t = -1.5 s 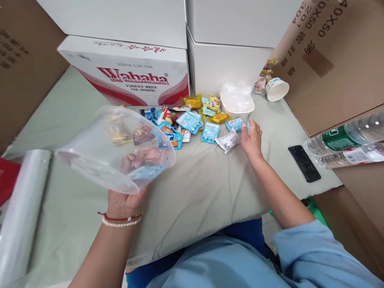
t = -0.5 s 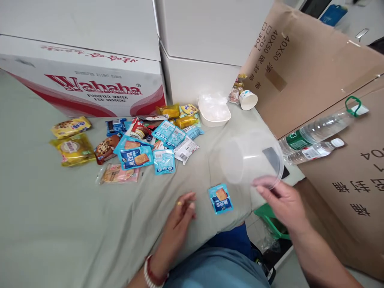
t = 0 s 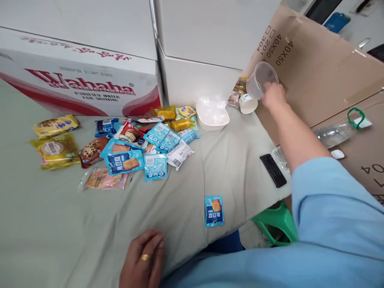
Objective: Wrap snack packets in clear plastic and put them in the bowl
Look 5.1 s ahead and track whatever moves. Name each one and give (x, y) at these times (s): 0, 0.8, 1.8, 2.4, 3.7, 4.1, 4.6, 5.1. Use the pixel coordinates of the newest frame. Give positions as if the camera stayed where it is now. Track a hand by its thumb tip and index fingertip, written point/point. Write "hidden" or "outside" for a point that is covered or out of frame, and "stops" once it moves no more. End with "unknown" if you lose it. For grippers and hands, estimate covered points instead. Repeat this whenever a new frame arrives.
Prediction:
clear plastic tub: (262, 80) (250, 91) stops
blue snack packet: (214, 211) (172, 179) stops
clear plastic wrap sheet: hidden hidden (220, 111) (174, 248) (180, 254) (176, 241) (161, 253) outside
left hand: (159, 248)/(164, 238) (164, 194)/(169, 182) (116, 266)/(118, 256) (161, 261)/(162, 251) (170, 245)/(171, 242) (144, 253)/(144, 250) (106, 252)/(100, 260) (96, 266)/(85, 276)
right hand: (263, 98)/(264, 92) (250, 165)/(248, 165) (212, 119)/(212, 124) (181, 249)/(187, 236) (188, 233)/(188, 230) (195, 218)/(196, 212) (202, 217)/(203, 198) (183, 236)/(180, 232)

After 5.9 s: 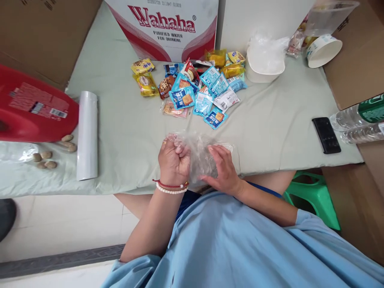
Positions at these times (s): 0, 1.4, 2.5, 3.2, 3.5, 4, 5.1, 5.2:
clear plastic wrap sheet: (203, 158) (215, 148) (218, 150) (216, 151) (215, 151) (211, 153) (207, 149) (207, 149)
white snack packet with barcode: (227, 100) (227, 100) (227, 100) (227, 100) (227, 100) (223, 102) (221, 129) (211, 132)
left hand: (177, 131)/(172, 140) (196, 158)/(200, 144) (189, 165)/(184, 165) unknown
right hand: (203, 174)/(205, 153) (236, 123)/(240, 120) (252, 133)/(249, 127) unknown

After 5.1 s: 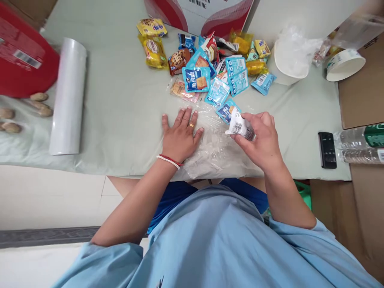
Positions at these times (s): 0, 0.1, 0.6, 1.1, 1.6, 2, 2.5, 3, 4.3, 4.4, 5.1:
white snack packet with barcode: (239, 126) (227, 127) (215, 138) (215, 138) (215, 138) (215, 138) (213, 144) (206, 139) (214, 135) (213, 135) (210, 138)
pink snack packet: (185, 91) (185, 91) (185, 91) (202, 111) (222, 133) (215, 131) (217, 140) (207, 136) (215, 133) (215, 133) (213, 136)
right hand: (234, 134)/(237, 115) (224, 136)/(225, 116) (206, 113)/(206, 102) (166, 77)/(169, 78) (214, 120)/(209, 122) (217, 142)/(212, 126) (229, 147)/(216, 137) (216, 141)/(208, 130) (216, 143)/(210, 123) (214, 142)/(210, 123) (214, 144)/(208, 126)

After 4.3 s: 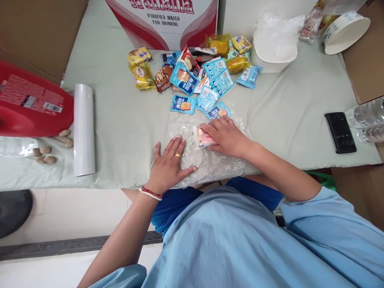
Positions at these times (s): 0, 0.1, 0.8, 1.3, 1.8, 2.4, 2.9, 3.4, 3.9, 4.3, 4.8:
clear plastic wrap sheet: (210, 152) (210, 152) (210, 152) (210, 152) (208, 144) (202, 137) (208, 132) (211, 136) (208, 139) (207, 140) (203, 140)
pink snack packet: (206, 136) (206, 136) (205, 139) (210, 141) (210, 141) (210, 141) (215, 138) (217, 138) (212, 140) (207, 142) (201, 143)
left hand: (196, 167)/(186, 140) (196, 167)/(185, 140) (193, 168)/(181, 141) (181, 178)/(185, 162) (176, 175)/(183, 172) (168, 134)/(167, 130) (213, 139)/(214, 135) (210, 142)/(213, 135) (209, 142)/(210, 145) (185, 133)/(167, 108) (178, 159)/(187, 158)
right hand: (208, 146)/(199, 128) (206, 146)/(198, 128) (207, 147)/(198, 131) (217, 156)/(209, 134) (242, 165)/(238, 167) (233, 130)/(234, 134) (239, 124)/(240, 128) (193, 109)/(195, 108) (210, 144)/(208, 145) (209, 149)/(200, 153) (205, 144)/(194, 138)

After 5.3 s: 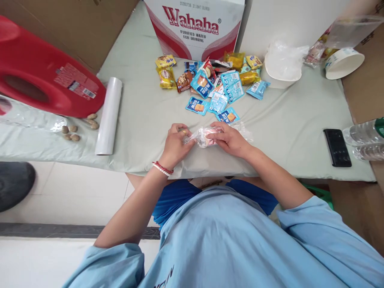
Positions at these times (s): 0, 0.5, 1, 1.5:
clear plastic wrap sheet: (210, 136) (218, 133) (226, 132) (227, 131)
pink snack packet: (210, 136) (216, 132) (223, 132) (224, 130)
left hand: (195, 140)/(192, 138) (209, 134)/(213, 136) (215, 132)/(215, 133) (224, 137)/(223, 138)
right hand: (216, 139)/(206, 138) (227, 127)/(219, 127) (235, 129)/(235, 122) (238, 124)/(241, 127)

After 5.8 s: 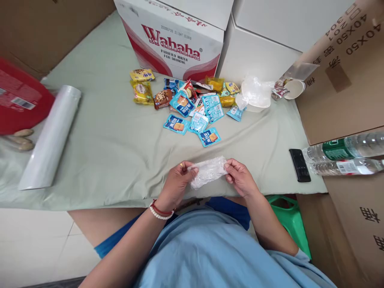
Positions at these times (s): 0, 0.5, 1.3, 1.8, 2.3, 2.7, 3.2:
clear plastic wrap sheet: (209, 171) (211, 167) (213, 173) (231, 176) (224, 166) (219, 176) (214, 175)
left hand: (202, 168)/(194, 168) (208, 183)/(205, 181) (205, 180)/(203, 182) (214, 171)/(203, 158) (188, 162)/(185, 161) (202, 172)/(199, 171) (197, 164)/(192, 166)
right hand: (223, 164)/(226, 170) (207, 167)/(210, 170) (218, 171)/(218, 152) (255, 167)/(248, 168) (252, 159)/(252, 158) (215, 164)/(210, 158) (214, 163)/(210, 165)

